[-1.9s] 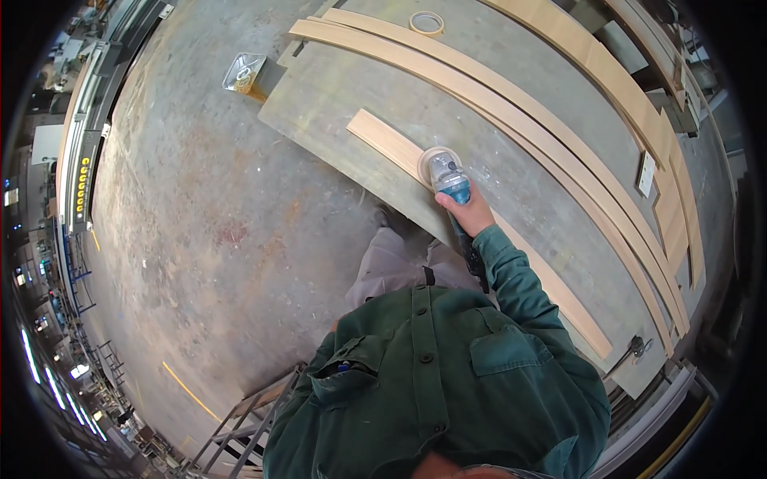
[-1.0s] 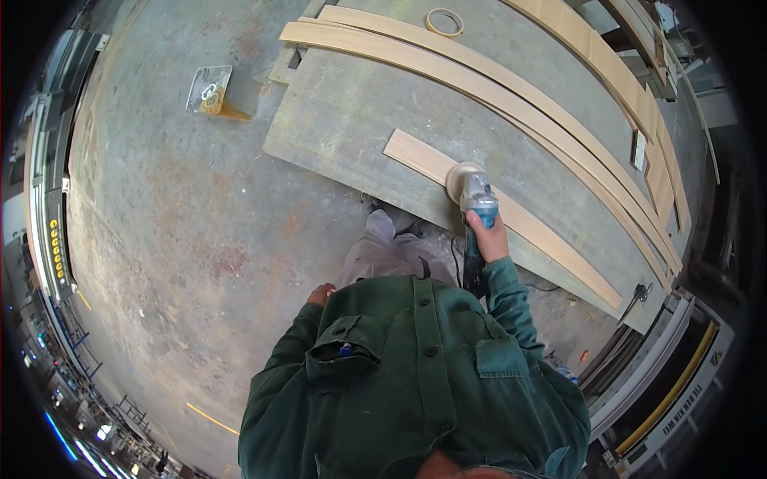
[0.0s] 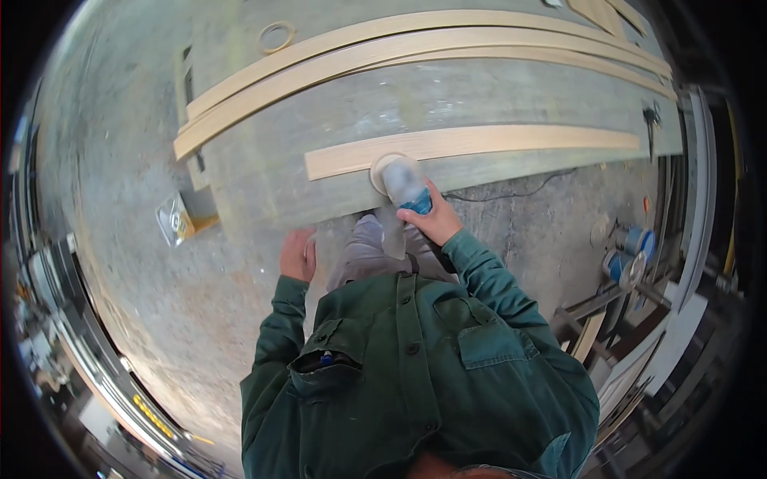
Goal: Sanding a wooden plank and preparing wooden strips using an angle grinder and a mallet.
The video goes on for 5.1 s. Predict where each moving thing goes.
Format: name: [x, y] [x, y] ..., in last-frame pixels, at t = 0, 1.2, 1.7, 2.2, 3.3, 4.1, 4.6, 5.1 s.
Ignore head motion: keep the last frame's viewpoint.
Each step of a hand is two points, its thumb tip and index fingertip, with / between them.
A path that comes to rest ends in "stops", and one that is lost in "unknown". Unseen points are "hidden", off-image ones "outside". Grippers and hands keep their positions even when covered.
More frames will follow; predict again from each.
blue angle grinder: [410, 192] [574, 175] [607, 164] [637, 170] [655, 201] [633, 131] stops
short light wooden plank: [467, 140] [487, 136] [517, 144] [542, 140] [592, 119] [571, 92] [569, 83] [598, 48]
left hand: [314, 242]/[314, 232] [376, 166]/[362, 131] [469, 162]/[461, 122] [543, 158]/[546, 128] [568, 133]/[567, 106] [522, 94]/[531, 83] [506, 92]/[500, 80] [518, 39]/[513, 27]
right hand: [401, 214]/[426, 176] [547, 181]/[554, 171] [581, 177]/[582, 170] [617, 171]/[612, 172] [642, 208]/[630, 195] [612, 141]/[629, 134] [606, 141]/[623, 125] [607, 137]/[619, 122]

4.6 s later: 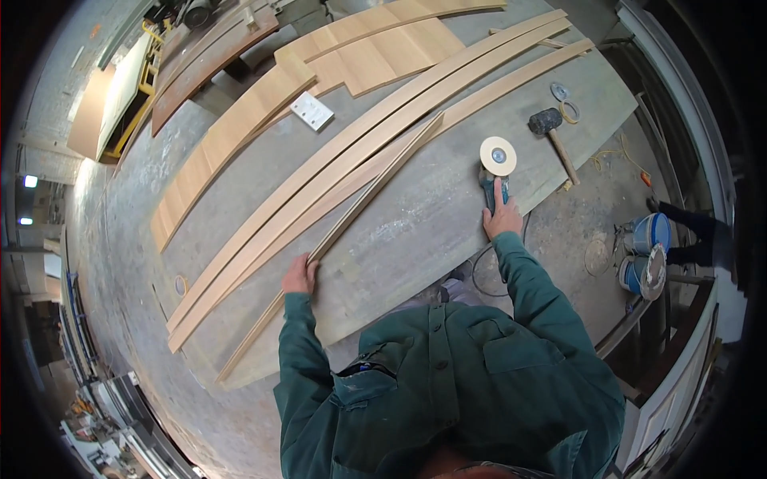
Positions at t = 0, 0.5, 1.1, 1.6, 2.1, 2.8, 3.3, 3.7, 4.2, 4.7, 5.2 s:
blue angle grinder: [495, 182] [500, 186] [500, 184] [501, 183] [489, 181] [506, 182] [513, 184] stops
short light wooden plank: [326, 244] [325, 175] [328, 159] [345, 128] stops
left hand: [316, 262]/[309, 254] [300, 207]/[296, 194] [322, 170]/[318, 153] [401, 281]/[402, 260] [414, 314]/[414, 298] [435, 295]/[438, 280] [438, 287]/[443, 274] [471, 282]/[481, 277] [507, 309]/[517, 304] [552, 266]/[562, 255] [553, 164]/[528, 135]
right hand: [488, 213]/[499, 178] [485, 209]/[491, 179] [487, 212]/[496, 181] [487, 211]/[493, 179] [477, 214]/[482, 183] [514, 214]/[516, 181] [521, 275]/[532, 249] [481, 363]/[482, 358] [502, 331]/[505, 330] [532, 346]/[530, 347] [548, 345]/[548, 347]

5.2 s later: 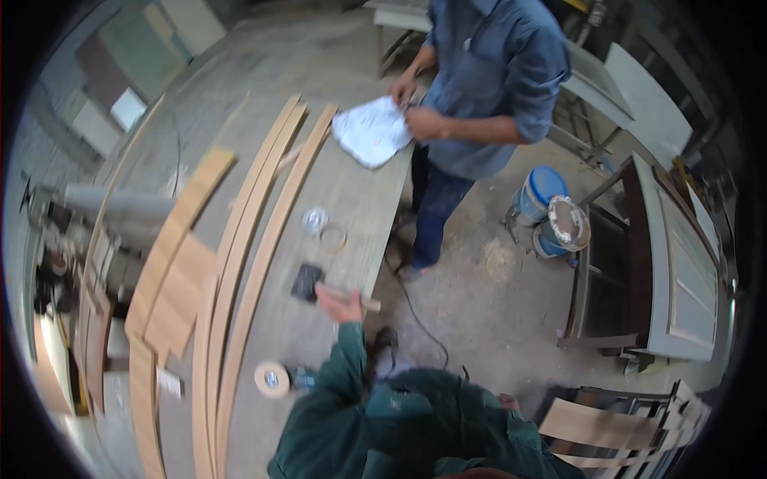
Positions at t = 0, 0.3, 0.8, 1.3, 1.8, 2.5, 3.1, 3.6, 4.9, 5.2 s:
roll of tape: [333, 237] [333, 237] [333, 237] [333, 237] [333, 237] [333, 237] [333, 237] [333, 237] [343, 220] [349, 223]
long wooden strip: [249, 293] [249, 293] [249, 293] [249, 293] [249, 293] [249, 293] [249, 293] [261, 260] hidden hidden
left hand: [358, 291]/[317, 287] [358, 303]/[317, 296] [349, 244]/[324, 217] [350, 246]/[320, 225] unknown
right hand: [496, 401]/[501, 398] [488, 379]/[494, 373] [484, 402]/[490, 399] [482, 398]/[488, 395] [475, 393]/[481, 389] [477, 392]/[483, 387] [484, 394]/[490, 389] [485, 396]/[491, 392] [460, 395]/[469, 393] [459, 403]/[467, 401]

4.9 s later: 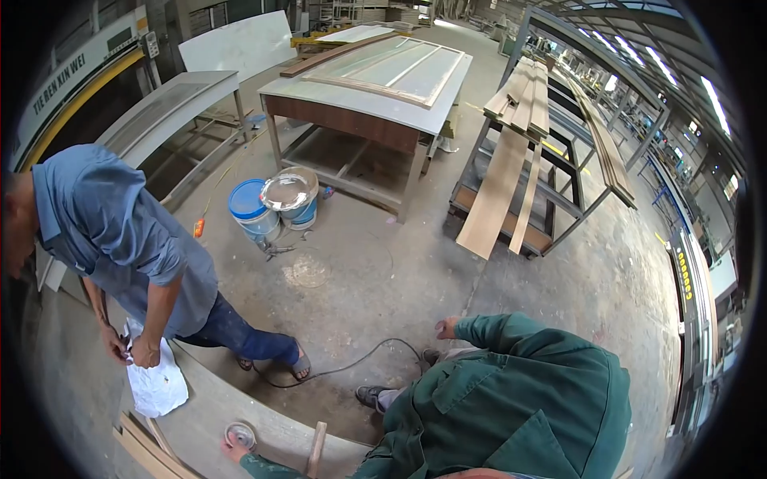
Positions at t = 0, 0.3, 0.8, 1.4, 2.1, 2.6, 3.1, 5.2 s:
black rubber mallet: [316, 450] [316, 450] outside outside outside outside stops
narrow light wooden plank: [529, 198] [529, 198] [529, 198] [529, 198] [529, 198] [529, 198] [529, 198] [547, 252]
left hand: [230, 432]/[226, 432] [282, 430]/[257, 428] [322, 460]/[317, 454] outside outside [419, 404]/[427, 395] [493, 381]/[500, 373] [539, 355]/[525, 336]
right hand: [436, 339]/[434, 329] [443, 340]/[443, 331] [465, 341]/[462, 338] [459, 328]/[458, 329] [473, 353]/[472, 345] [498, 376]/[497, 370] [512, 435]/[511, 436] [533, 244]/[525, 249]

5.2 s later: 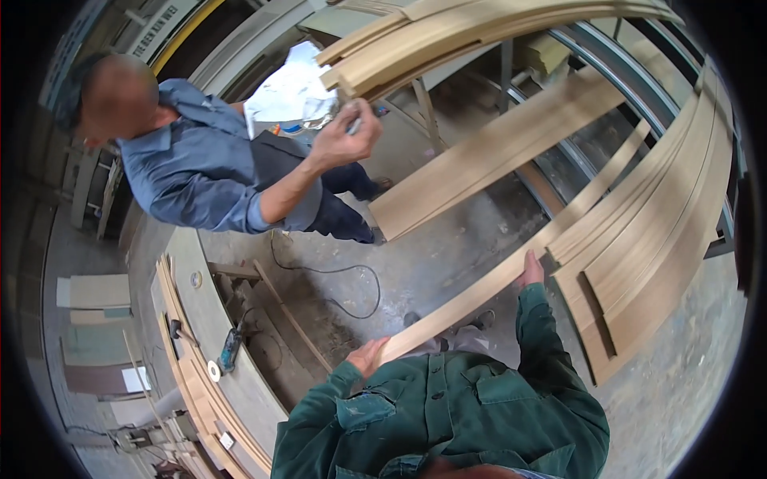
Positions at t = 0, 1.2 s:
narrow light wooden plank: [509, 271] [454, 330]
left hand: [385, 366]/[387, 337] [374, 377]/[379, 370]
right hand: [533, 250]/[524, 249] [522, 291]/[513, 287]

